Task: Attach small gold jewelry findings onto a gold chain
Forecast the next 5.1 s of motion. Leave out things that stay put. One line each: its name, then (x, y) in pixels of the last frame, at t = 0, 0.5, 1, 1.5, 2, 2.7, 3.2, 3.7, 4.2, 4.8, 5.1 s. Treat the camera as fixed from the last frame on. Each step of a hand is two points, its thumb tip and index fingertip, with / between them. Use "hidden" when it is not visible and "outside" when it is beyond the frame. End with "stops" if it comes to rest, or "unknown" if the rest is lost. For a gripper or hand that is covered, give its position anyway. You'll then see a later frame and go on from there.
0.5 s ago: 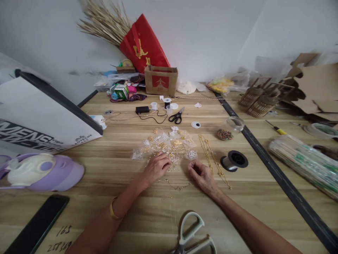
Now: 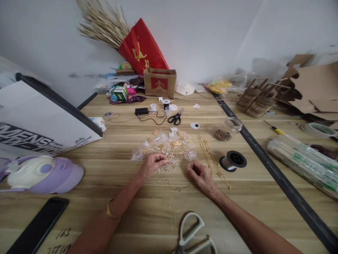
small gold jewelry finding: (168, 161) (167, 159) (175, 162) (183, 166) (182, 166) (183, 168) stops
left hand: (169, 162)/(168, 163) (169, 162)/(167, 160) (174, 164)/(175, 162) (184, 168)/(182, 166) (183, 170)/(182, 167) (184, 171)/(182, 168) stops

